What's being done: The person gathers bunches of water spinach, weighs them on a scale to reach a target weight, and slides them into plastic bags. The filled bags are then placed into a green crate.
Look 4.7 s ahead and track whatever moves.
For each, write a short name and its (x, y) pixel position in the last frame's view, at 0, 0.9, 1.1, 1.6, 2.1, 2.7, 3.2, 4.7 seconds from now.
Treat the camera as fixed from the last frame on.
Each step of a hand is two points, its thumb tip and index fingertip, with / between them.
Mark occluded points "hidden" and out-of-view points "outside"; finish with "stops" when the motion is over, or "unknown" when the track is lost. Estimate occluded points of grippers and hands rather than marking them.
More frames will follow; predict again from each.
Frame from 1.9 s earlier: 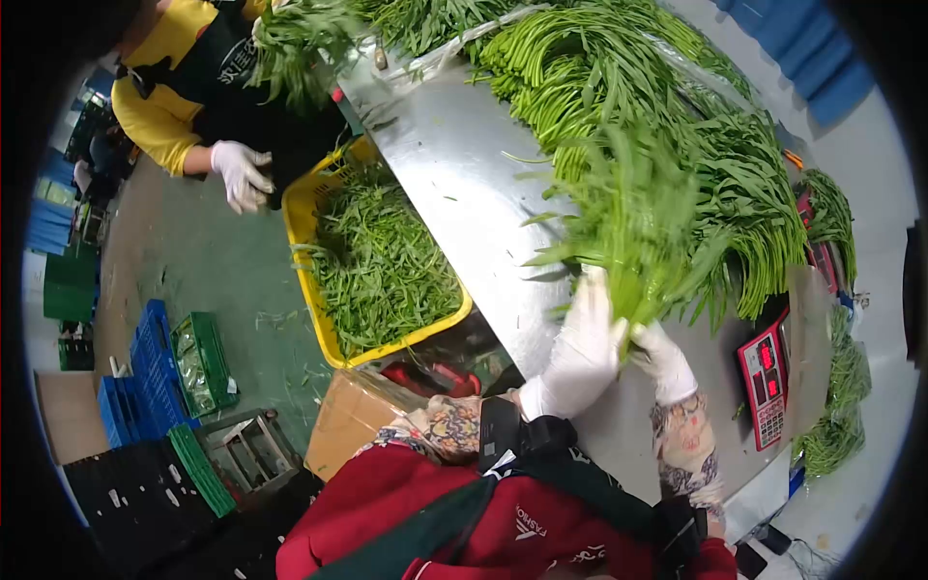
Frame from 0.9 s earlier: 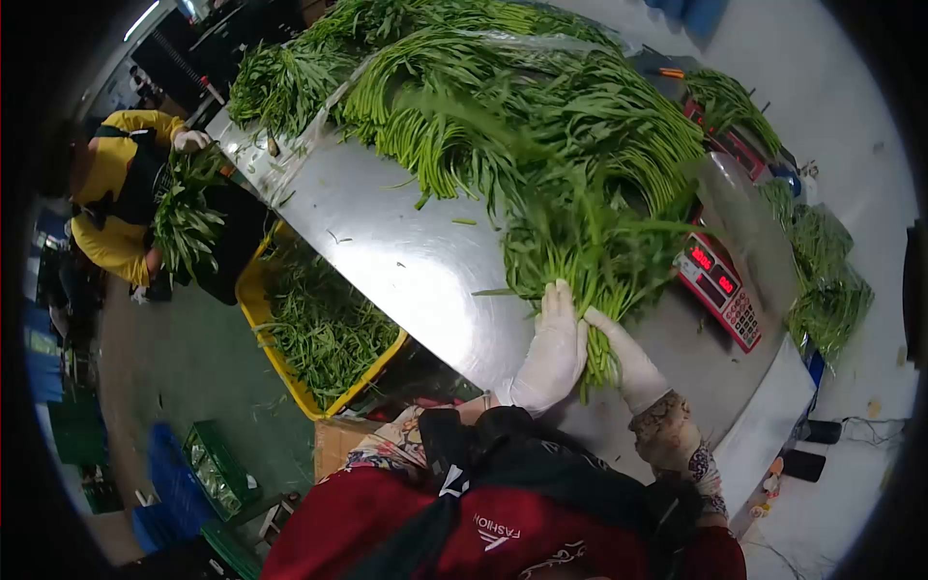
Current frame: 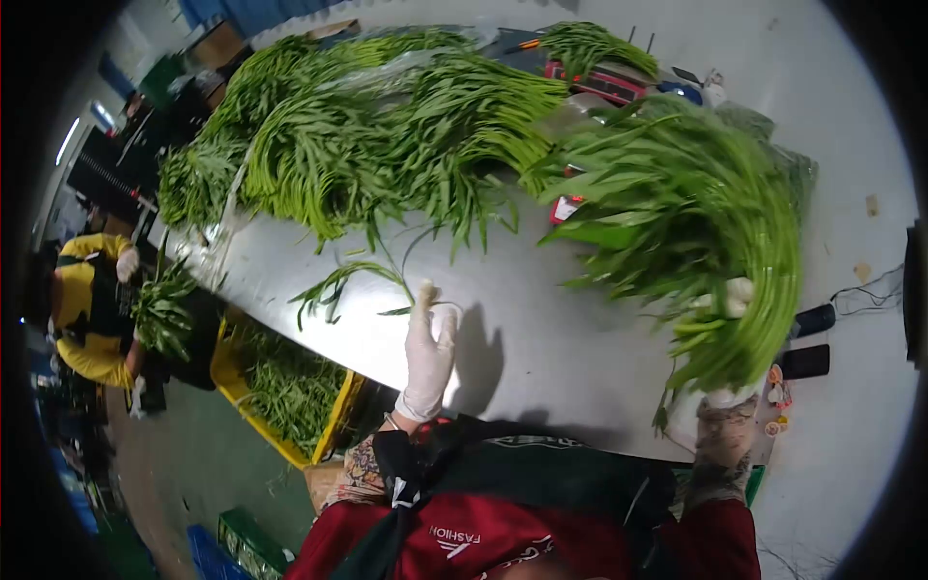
large water spinach bunch: (696, 232) (656, 162) (650, 163) (648, 162) (655, 157) (643, 159) (650, 158) (644, 164)
small handful of water spinach: hidden hidden hidden hidden hidden (700, 127) (824, 163) (597, 346)
left hand: (455, 314)/(430, 284) (642, 182)/(643, 187) (626, 218)/(623, 219) (614, 263)/(616, 253) (674, 200)/(685, 183) (695, 213)/(691, 188) (694, 235)/(700, 211) (556, 349)/(563, 308)
right hand: (774, 297)/(741, 292) (686, 200)/(677, 194) (691, 191)/(691, 187) (699, 168)/(696, 168) (696, 183)/(688, 179) (710, 158)/(710, 167) (831, 161)/(819, 152) (588, 337)/(576, 322)

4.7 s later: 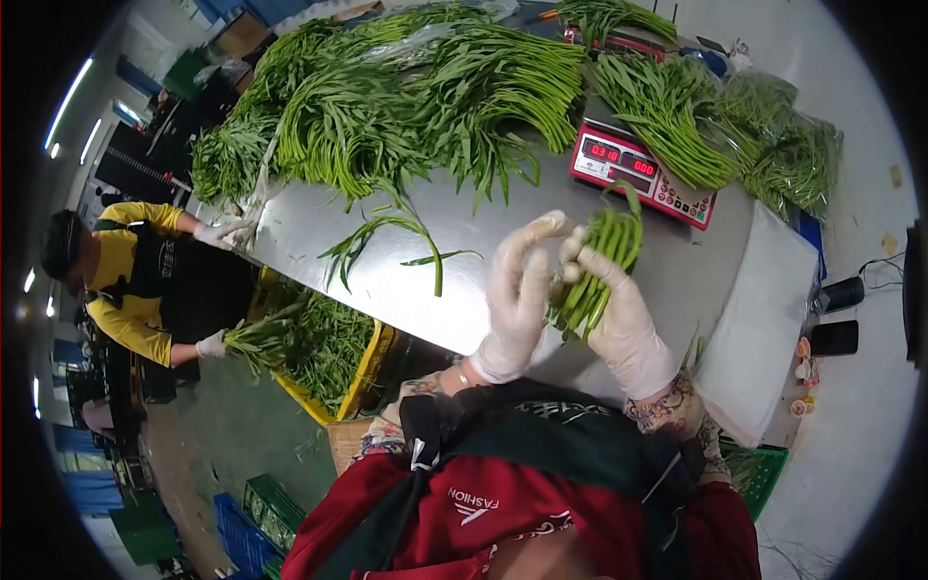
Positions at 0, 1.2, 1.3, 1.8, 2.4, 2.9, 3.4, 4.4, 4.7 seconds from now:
small handful of water spinach: (597, 268) (557, 272) (561, 266) (532, 279) (529, 222) (480, 240) (424, 146) hidden hidden
medium water spinach bunch: (268, 336) (268, 336) (268, 336) (268, 336) (268, 336) (268, 336) (260, 223) (221, 241) (227, 246)
left hand: (548, 258)/(561, 227) (497, 309)/(494, 221) (488, 287)/(490, 212) (535, 269)/(565, 285) (493, 267)/(490, 270) (429, 279)/(432, 278) (283, 245)/(263, 252) (294, 263)/(289, 253) (307, 280)/(308, 266)
right hand: (587, 257)/(576, 243) (545, 258)/(535, 255) (535, 261)/(524, 258) (499, 341)/(497, 338) (520, 268)/(517, 261) (434, 264)/(432, 268) (403, 153)/(405, 157) (307, 270)/(315, 277) (330, 279)/(335, 285)

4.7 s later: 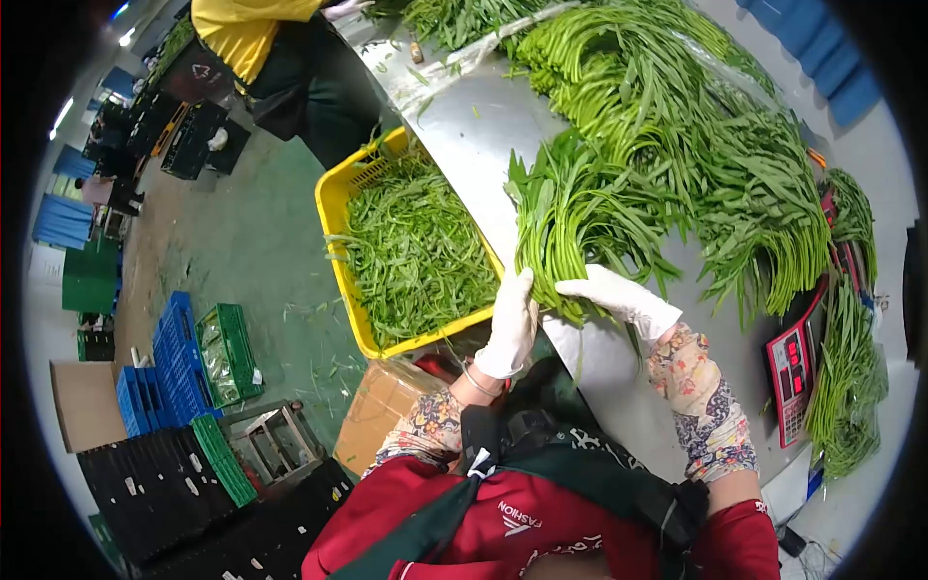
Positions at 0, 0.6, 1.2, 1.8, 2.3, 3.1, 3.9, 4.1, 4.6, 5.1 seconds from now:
medium water spinach bunch: (577, 225) (581, 233) (576, 235) (579, 234) (577, 236) (599, 239) (635, 231) (628, 253) (630, 252) (662, 277)
left hand: (534, 269)/(533, 239) (538, 299)/(519, 269) (538, 288)/(525, 288) (455, 275)/(463, 283) (551, 338)/(545, 352) (550, 352)/(550, 341) (567, 311)/(565, 258) (612, 332)/(603, 245) (652, 365)/(654, 356) (638, 319)/(640, 297)
right hand: (558, 285)/(545, 283) (557, 326)/(553, 309) (554, 326)/(566, 307) (555, 326)/(564, 314) (554, 331)/(563, 315) (562, 295)/(556, 281) (663, 292)/(639, 264) (663, 298)/(640, 271) (689, 295)/(665, 275) (607, 365)/(614, 334)

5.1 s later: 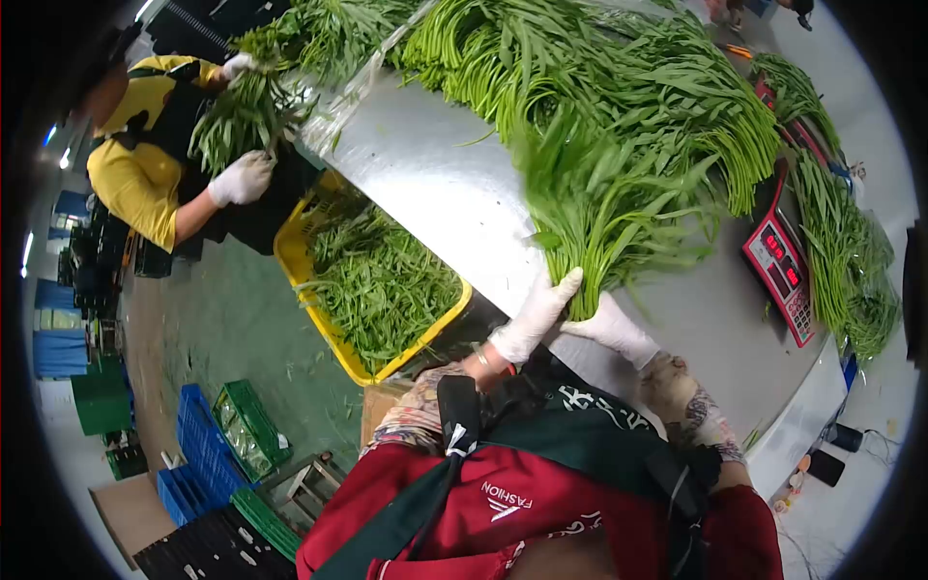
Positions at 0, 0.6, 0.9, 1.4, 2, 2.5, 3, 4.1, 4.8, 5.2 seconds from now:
large water spinach bunch: (826, 244) (826, 244) (826, 244) (826, 244) (826, 244) (826, 244) (826, 244) (834, 254) (745, 399) (752, 398)
medium water spinach bunch: (602, 217) (656, 188) (494, 162) (394, 295) (575, 202) (579, 208) (568, 200) (551, 203) (551, 203) (564, 225)
translucent plastic sheet: hidden hidden hidden hidden hidden hidden (824, 318) (810, 307) (703, 442) (706, 448)
left hand: (570, 264)/(573, 243) (638, 367)/(645, 349) (629, 364)/(639, 347) (622, 366)/(625, 354) (579, 334)/(631, 300) (579, 288)/(641, 277) (591, 307)/(640, 284) (836, 264)/(817, 229) (709, 403)/(740, 331) (727, 397)/(754, 343)
right hand: (562, 321)/(561, 289) (603, 260)/(593, 256) (668, 262)/(617, 226) (536, 325)/(507, 322) (633, 307)/(626, 292) (644, 325)/(636, 307) (675, 343)/(681, 303) (841, 272)/(840, 257) (720, 483)/(717, 465) (672, 312)/(669, 296)

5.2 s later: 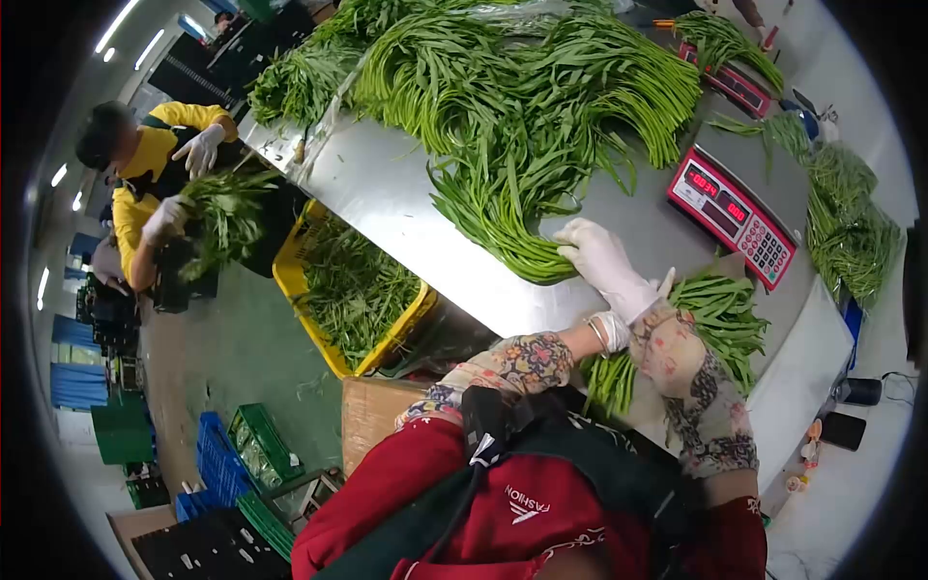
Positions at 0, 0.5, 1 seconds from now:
translucent plastic sheet: (645, 399) (631, 390) (593, 332)
left hand: (665, 341)/(677, 273) (628, 326)/(638, 299) (559, 291)/(574, 275)
right hand: (566, 253)/(562, 240) (561, 231)/(559, 221) (540, 246)/(540, 233)

